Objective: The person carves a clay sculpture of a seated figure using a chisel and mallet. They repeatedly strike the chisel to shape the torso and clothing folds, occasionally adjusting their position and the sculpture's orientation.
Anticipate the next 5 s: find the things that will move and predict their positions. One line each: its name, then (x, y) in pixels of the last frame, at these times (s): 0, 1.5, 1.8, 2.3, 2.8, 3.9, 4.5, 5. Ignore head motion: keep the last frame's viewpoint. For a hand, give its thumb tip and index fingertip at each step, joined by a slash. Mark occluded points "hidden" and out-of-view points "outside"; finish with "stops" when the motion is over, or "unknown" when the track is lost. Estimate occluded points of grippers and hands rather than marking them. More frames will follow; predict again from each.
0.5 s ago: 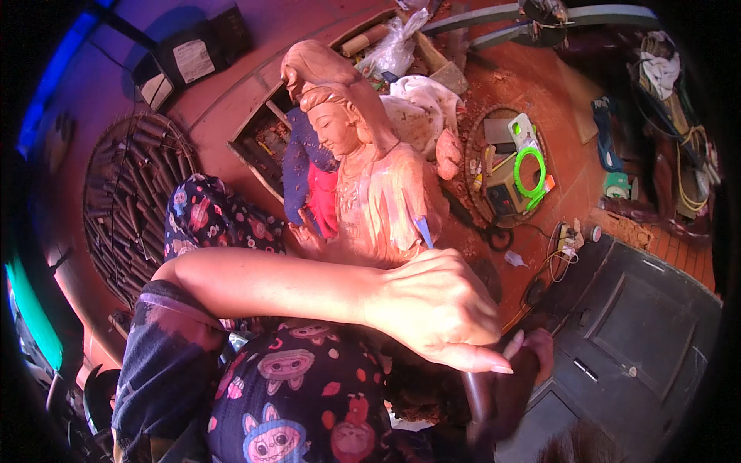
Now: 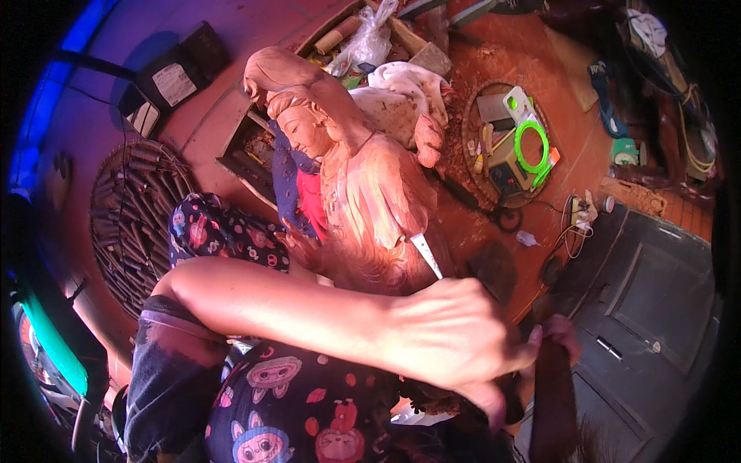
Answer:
steel chisel with dark wooden handle: (465, 317) (488, 295) (486, 294) (480, 294) (488, 315) (483, 298) (479, 293) (476, 277)
dark wooden block mallet: (553, 399) (565, 370) (567, 387) (562, 386) (570, 365) (558, 379) (531, 354) (530, 345)
left hand: (481, 410)/(486, 354) (535, 370)/(543, 321) (523, 366)/(516, 325) (513, 359)/(505, 319) (515, 397)/(514, 353) (523, 368)/(517, 324) (513, 364)/(508, 318) (518, 346)/(507, 302)
right hand: (534, 329)/(549, 337) (520, 318)/(533, 319) (529, 318)/(545, 325) (541, 305)/(556, 317) (534, 305)/(554, 309) (523, 308)/(541, 313) (526, 294)/(541, 301) (522, 293)/(538, 301)

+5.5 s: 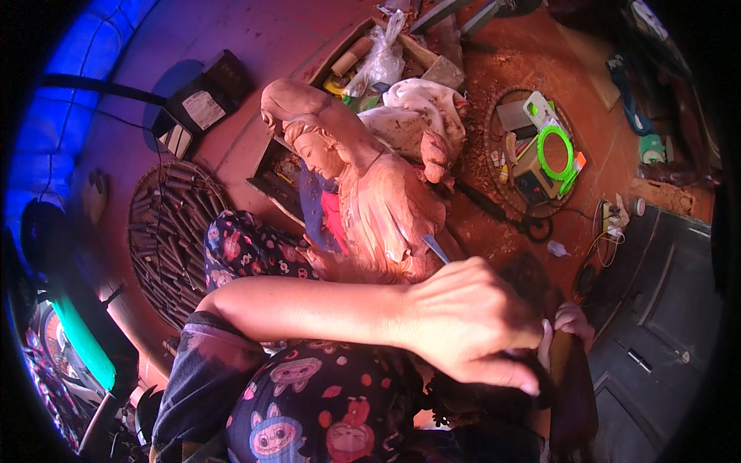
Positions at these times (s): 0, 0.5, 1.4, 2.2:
steel chisel with dark wooden handle: (486, 310) (488, 301) (480, 327) (168, 294)
dark wooden block mallet: (571, 388) (567, 380) (574, 383) (544, 389)
left hand: (519, 391)/(508, 344) (526, 374)/(509, 333) (492, 422)/(488, 366) (168, 287)/(175, 289)
right hand: (541, 324)/(561, 328) (541, 320)/(563, 324) (548, 324)/(566, 328) (544, 345)/(580, 351)

